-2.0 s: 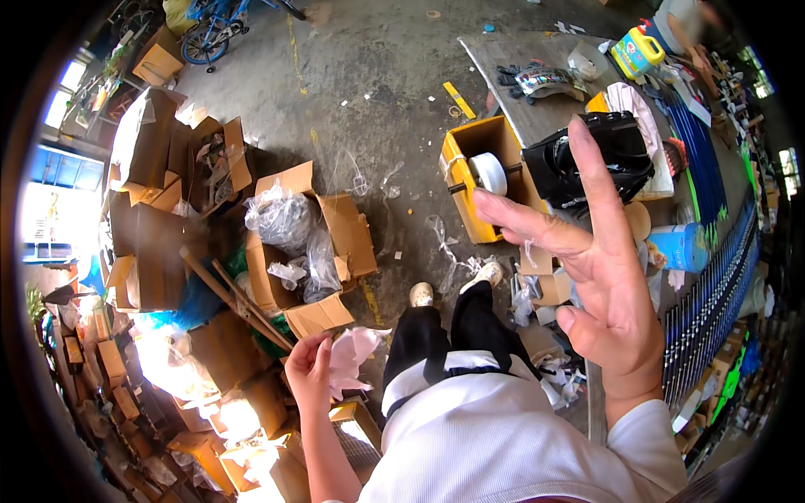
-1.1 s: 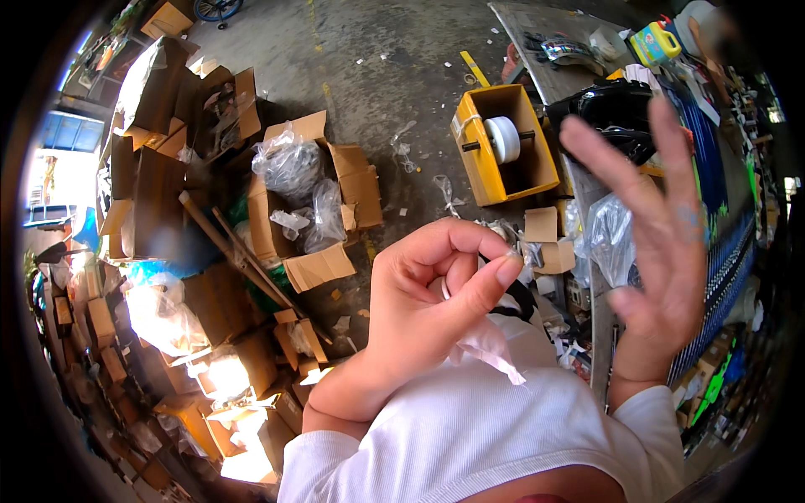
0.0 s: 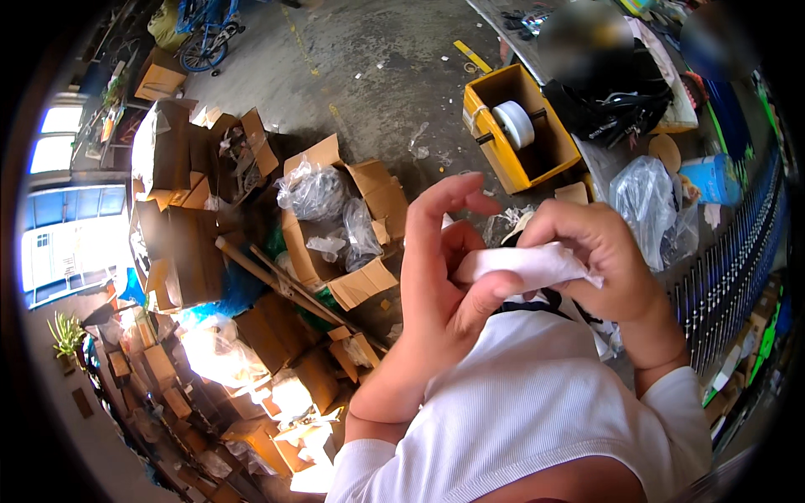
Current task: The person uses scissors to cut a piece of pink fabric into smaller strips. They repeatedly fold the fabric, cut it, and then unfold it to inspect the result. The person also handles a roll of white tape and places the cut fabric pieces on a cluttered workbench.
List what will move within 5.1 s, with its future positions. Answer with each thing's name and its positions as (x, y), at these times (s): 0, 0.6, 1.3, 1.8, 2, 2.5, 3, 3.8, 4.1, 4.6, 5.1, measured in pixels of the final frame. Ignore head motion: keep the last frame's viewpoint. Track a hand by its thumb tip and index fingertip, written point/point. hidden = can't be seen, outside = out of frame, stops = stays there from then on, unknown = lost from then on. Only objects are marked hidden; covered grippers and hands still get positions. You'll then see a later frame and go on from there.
black-handled scissors: hidden hidden (681, 179) (660, 175) (653, 178) (697, 193) (609, 243) (582, 258) (597, 263) (649, 277) (665, 288)
pink fabric piece: (522, 267) (622, 205) (571, 168) (545, 146) (554, 114) (548, 111) (600, 120) (607, 166) (595, 223) (601, 227) (598, 241)
left hand: (530, 286)/(479, 184) (497, 242)/(487, 230) (510, 141)/(501, 161) (535, 125)/(525, 129) (538, 95)/(523, 93) (539, 104)/(525, 83) (585, 164)/(587, 97) (579, 197)/(624, 150) (580, 222)/(609, 182) (606, 262)/(589, 211) (580, 263)/(598, 235)
right hand: (538, 283)/(527, 250) (718, 180)/(706, 164) (690, 199)/(690, 199) (660, 186)/(667, 187) (654, 191)/(662, 184) (684, 202)/(688, 193) (622, 291)/(570, 242) (596, 299)/(536, 270) (612, 302)/(545, 269) (664, 307)/(591, 322) (677, 316)/(605, 323)

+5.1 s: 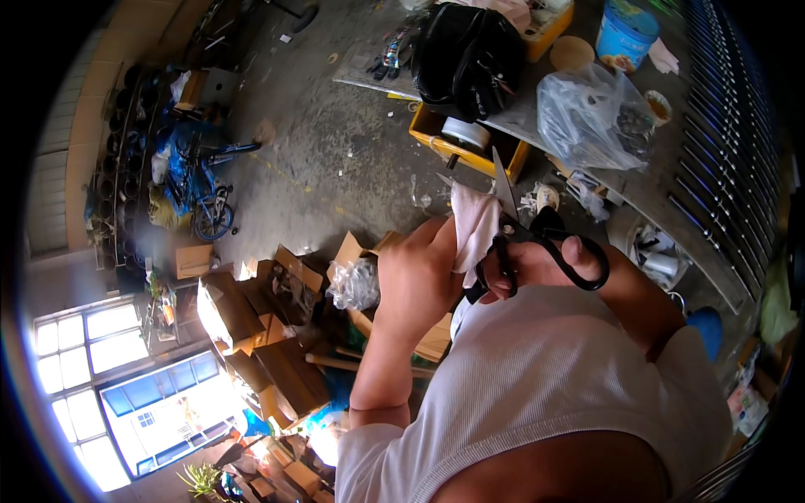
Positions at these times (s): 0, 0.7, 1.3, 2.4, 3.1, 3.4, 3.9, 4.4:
black-handled scissors: (519, 231) (552, 175) (591, 87) stops
pink fabric piece: (473, 224) (446, 233) (442, 208) hidden hidden hidden hidden hidden
pink fabric piece: hidden hidden hidden (504, 173) (426, 221) (434, 226) (445, 218) (449, 234)
left hand: (469, 251)/(467, 221) (481, 259)/(480, 259) (438, 221)/(438, 205) (421, 221)/(409, 189) (459, 239)/(448, 207) (455, 253)/(445, 222) (464, 259)/(450, 241) (462, 268)/(445, 253)
right hand: (578, 239)/(508, 290) (582, 173)/(586, 230) (594, 106)/(606, 100) (513, 128)/(494, 130) (478, 240)/(482, 210) (496, 225)/(494, 220) (488, 224)/(474, 211) (465, 247)/(460, 203)

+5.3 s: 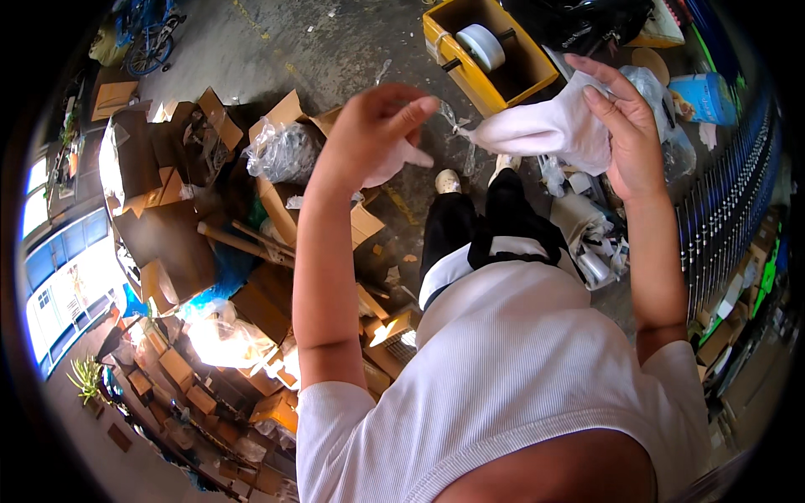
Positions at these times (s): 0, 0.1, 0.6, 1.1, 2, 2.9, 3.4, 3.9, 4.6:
pink fabric piece: (396, 161) (420, 186) (488, 129) (461, 115) (322, 5) (440, 102) (589, 92) (710, 76) (707, 65)
pink fabric piece: (553, 128) (556, 114) (558, 62) (594, 50) outside (591, 27) (687, 85) (742, 109) (758, 145)
left hand: (438, 104)/(428, 108) (468, 129)/(462, 136) (503, 57)/(510, 49) (530, 37)/outside outside outside/(468, 3) (632, 61)/(622, 44) (731, 61)/(724, 38) (703, 52)/(714, 54)
right hand: (589, 91)/(573, 58) (587, 86)/(565, 63) (641, 71)/(616, 39) (668, 69)/(651, 31) unknown

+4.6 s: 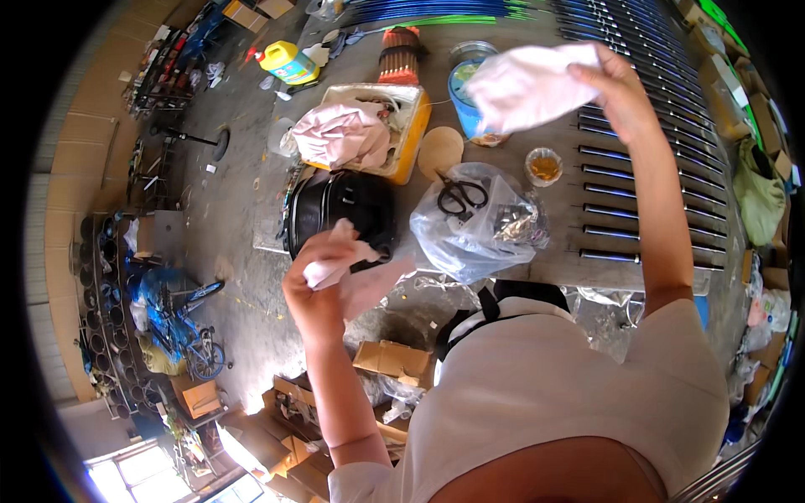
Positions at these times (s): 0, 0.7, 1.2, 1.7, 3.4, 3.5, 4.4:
pink fabric piece: (355, 269) (329, 317) (336, 320) (306, 303) (336, 411) (338, 410) (318, 458)
left hand: (346, 258)/(346, 246) (303, 295)/(295, 287) (292, 303)/(288, 300) (275, 309)/(288, 268) (310, 411)/(315, 400) (311, 409)/(317, 397) (311, 465)/(279, 427)
right hand: (571, 68)/(562, 53) (560, 69)/(556, 55) (554, 71)/(543, 64) (412, 255)/(370, 214) (331, 386)/(329, 382) (330, 386)/(328, 383) (336, 464)/(332, 450)

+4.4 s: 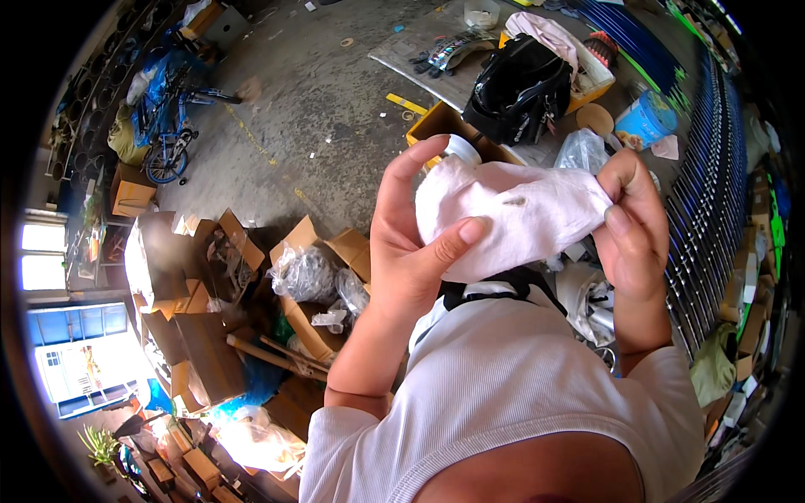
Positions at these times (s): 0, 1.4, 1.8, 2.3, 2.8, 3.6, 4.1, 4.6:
pink fabric piece: (513, 216) (553, 140) (533, 147) (539, 172) (541, 157) (602, 185) (603, 162) (595, 184)
left hand: (483, 224)/(440, 143) (397, 72)/(425, 54) (393, 82)/(435, 70) (413, 121)/(473, 133) (484, 180)/(464, 128) (467, 154)/(466, 167) (479, 161)/(482, 143) (548, 171)/(557, 161)
right hand: (609, 213)/(600, 195) (636, 75)/(623, 59) (643, 77)/(582, 61) (590, 119)/(562, 105) (583, 147)/(575, 109) (626, 166)/(594, 123) (590, 160)/(577, 138) (576, 191)/(578, 168)

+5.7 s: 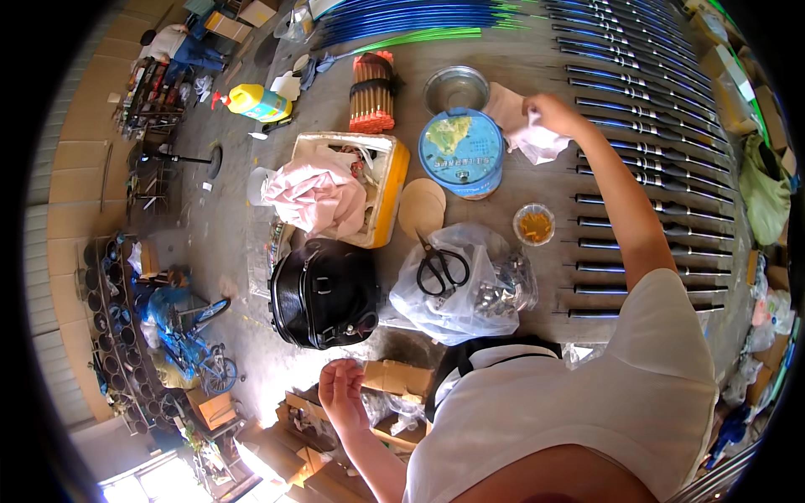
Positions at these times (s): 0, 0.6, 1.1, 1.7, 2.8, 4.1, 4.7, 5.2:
left hand: (339, 368)/(342, 362) (358, 343)/(362, 338) (363, 354)/(368, 346) (360, 367)/(363, 359) (418, 418)/(421, 414) (397, 437)/(399, 433) (406, 430)/(407, 427) (384, 418)/(385, 414)
right hand: (532, 123)/(524, 111) (514, 132)/(512, 124) (521, 101)/(514, 94) (556, 91)/(553, 97) (355, 372)/(372, 375) (302, 391)/(315, 391) (287, 386)/(295, 382) (271, 363)/(272, 357)

